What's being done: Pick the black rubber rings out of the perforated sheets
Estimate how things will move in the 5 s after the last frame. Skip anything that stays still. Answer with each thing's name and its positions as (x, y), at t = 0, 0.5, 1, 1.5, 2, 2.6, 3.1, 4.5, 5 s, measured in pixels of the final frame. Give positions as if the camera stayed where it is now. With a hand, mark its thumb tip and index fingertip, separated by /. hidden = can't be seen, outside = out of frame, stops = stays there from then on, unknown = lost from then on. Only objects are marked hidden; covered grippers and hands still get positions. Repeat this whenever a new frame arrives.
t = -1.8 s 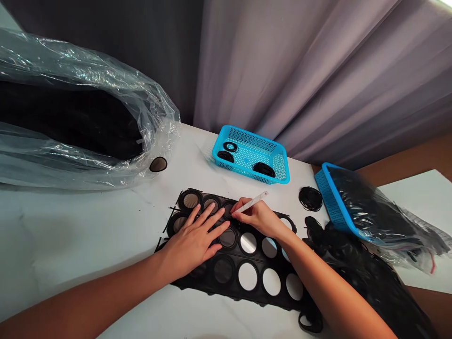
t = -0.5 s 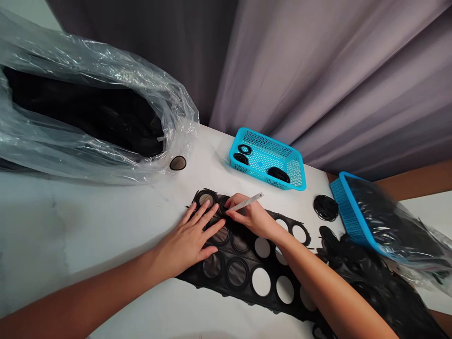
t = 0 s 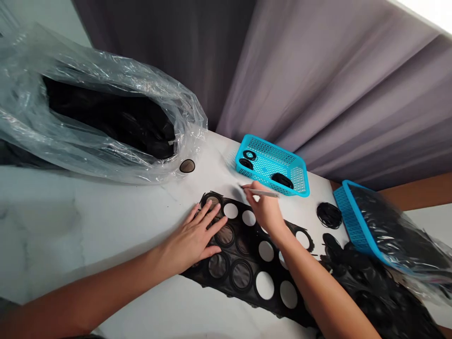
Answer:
slim white picking tool: (261, 193) (230, 197) (231, 199) (223, 221) (230, 220) (224, 225) (258, 207) (286, 231) (272, 241)
thin black rubber disc: (204, 227) (204, 227) (204, 227) (204, 227) (204, 228) (201, 232) (234, 199) hidden hidden
left hand: (220, 245)/(225, 219) (206, 237)/(211, 217) (206, 238)/(211, 217) (206, 238)/(211, 217) (200, 259)/(206, 235) (197, 269)/(203, 245) (196, 267)/(203, 243) (222, 271)/(228, 250) (228, 274)/(246, 255)
right hand: (247, 190)/(244, 193) (214, 206)/(215, 209) (213, 207)/(214, 211) (212, 211)/(210, 217) (214, 220)/(211, 223) (205, 234)/(205, 238) (237, 207)/(234, 211) (263, 225)/(260, 229) (254, 246)/(253, 251)

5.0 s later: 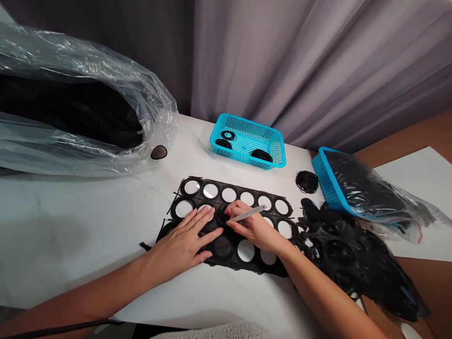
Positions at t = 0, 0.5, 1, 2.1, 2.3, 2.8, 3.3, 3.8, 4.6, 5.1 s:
black perforated rubber sheet: (233, 224) (233, 225) (234, 224) (234, 226) (234, 228) (233, 232) (232, 231) (232, 231) (231, 231) (231, 237)
slim white picking tool: (246, 214) (247, 215) (287, 207) (242, 278) (281, 226) (228, 245) (225, 246) (225, 247) (223, 268) (211, 234)
thin black rubber disc: (224, 216) (224, 216) (253, 201) hidden hidden hidden hidden hidden hidden hidden
thin black rubber disc: (222, 246) (222, 246) (222, 246) (223, 240) (249, 215) hidden hidden hidden hidden hidden
thin black rubber disc: hidden hidden hidden hidden hidden (203, 242) (204, 242) (204, 241) (206, 233) hidden
left hand: (210, 250)/(224, 230) (211, 249)/(224, 230) (210, 252)/(225, 234) (208, 286)/(223, 264) (208, 290)/(223, 265) (191, 294)/(200, 262) (191, 294)/(199, 263) (191, 294)/(200, 263) (190, 293)/(200, 264) (166, 283)/(170, 259)
right hand: (229, 220)/(230, 225) (230, 223)/(231, 229) (260, 201)/(256, 204) (234, 252)/(228, 257) (256, 219)/(250, 220) (205, 253)/(206, 260) (202, 254)/(204, 263) (202, 253)/(203, 262) (212, 248)/(208, 251) (190, 234)/(188, 240)

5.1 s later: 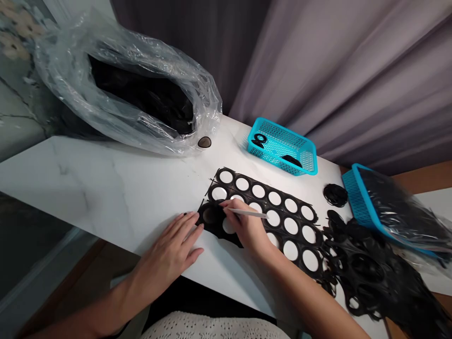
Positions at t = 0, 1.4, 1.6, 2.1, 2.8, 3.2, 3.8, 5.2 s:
black perforated rubber sheet: (263, 220) (261, 220) (260, 216) (264, 209) (257, 205) (257, 205) (255, 205) (252, 207)
slim white picking tool: (246, 213) (216, 245) (274, 189) outside (356, 269) (354, 268) (335, 288) (336, 248)
thin black rubber disc: (210, 215) (207, 215) (236, 193) hidden hidden hidden hidden hidden
left hand: (203, 245)/(207, 227) (198, 245)/(204, 235) (199, 244)/(204, 229) (234, 232)/(241, 234) (286, 265)/(314, 261) (287, 264)/(314, 263) (285, 265)/(313, 262) (292, 248)/(306, 234)
right hand: (228, 210)/(225, 215) (210, 226)/(207, 229) (248, 190)/(251, 199) (421, 266)/(415, 271) (327, 258)/(331, 269) (325, 258)/(329, 268) (331, 261)/(320, 260) (330, 228)/(323, 229)

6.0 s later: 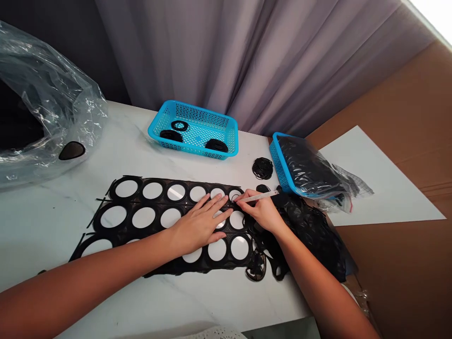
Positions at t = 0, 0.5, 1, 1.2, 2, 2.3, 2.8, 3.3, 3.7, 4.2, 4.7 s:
slim white picking tool: (258, 197) (259, 197) (245, 221) (285, 171) (243, 190) (238, 196) (243, 210) (237, 201) (228, 214) (266, 185) (240, 223)
thin black rubber ring: (236, 198) (236, 198) (236, 200) (265, 168) hidden hidden hidden hidden hidden hidden hidden
left hand: (225, 234)/(233, 211) (225, 234)/(233, 211) (226, 233)/(233, 211) (224, 234)/(231, 212) (192, 188)/(199, 182) (200, 226)/(211, 210) (202, 230)/(211, 211) (202, 230)/(212, 211) (203, 230)/(211, 212) (198, 232)/(208, 220) (197, 247)/(209, 233)
right hand: (238, 201)/(237, 204) (238, 201)/(237, 205) (239, 205)/(234, 206) (265, 172)/(263, 176) (222, 195)/(227, 199) (218, 203)/(219, 205) (222, 210)/(224, 215) (219, 204)/(220, 208) (222, 201)/(219, 205) (253, 185)/(253, 189) (219, 228)/(218, 232)

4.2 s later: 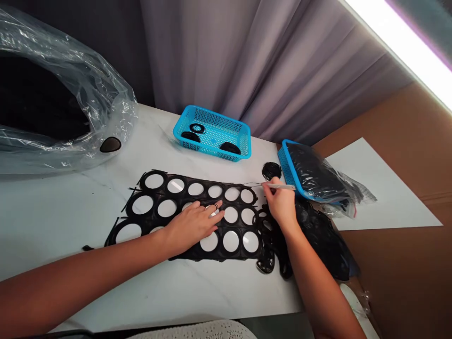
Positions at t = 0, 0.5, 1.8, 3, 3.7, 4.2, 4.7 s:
black perforated rubber sheet: (198, 214) (198, 216) (199, 216) (199, 217) (198, 220) (198, 219) (192, 226)
slim white picking tool: (277, 186) (254, 217) (258, 252) (264, 211) (233, 252) (232, 263) (241, 212)
thin black rubber ring: hidden hidden hidden hidden (208, 246) (209, 242) (208, 230)
left hand: (213, 224)/(222, 214) (213, 237)/(224, 225) (211, 266)/(224, 253) (197, 271)/(212, 254) (192, 278)/(206, 260) (189, 277)/(204, 260) (203, 243)/(211, 199)
right hand: (265, 184)/(264, 189) (234, 221)/(233, 225) (235, 250)/(236, 257) (239, 217)/(240, 223) (210, 256)/(217, 265) (222, 238)/(218, 243) (219, 229)/(225, 232)

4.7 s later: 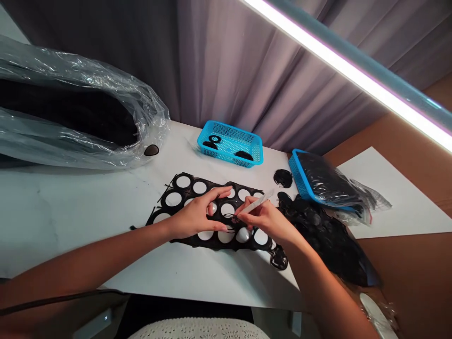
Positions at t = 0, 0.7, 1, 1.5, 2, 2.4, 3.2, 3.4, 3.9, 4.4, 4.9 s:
slim white picking tool: (257, 202) (248, 214) (247, 216) (241, 231) (272, 179) (260, 179) (246, 199) (247, 193) (239, 206) (249, 175) (229, 189)
left hand: (225, 227)/(231, 192) (211, 228)/(222, 221) (212, 230)/(223, 221) (211, 231)/(222, 220) (185, 179)/(184, 176) (175, 171)/(175, 174) (204, 201)/(219, 197) (203, 201)/(221, 197) (203, 202)/(222, 197) (198, 200)/(213, 194) (197, 208)/(208, 198)
right hand: (238, 215)/(243, 219) (229, 216)/(231, 221) (229, 217)/(232, 222) (234, 214)/(230, 217) (251, 180)/(259, 184) (242, 179)/(250, 183) (228, 196)/(232, 201) (229, 195)/(232, 199) (229, 198)/(228, 201) (232, 178)/(235, 183) (213, 194)/(215, 197)

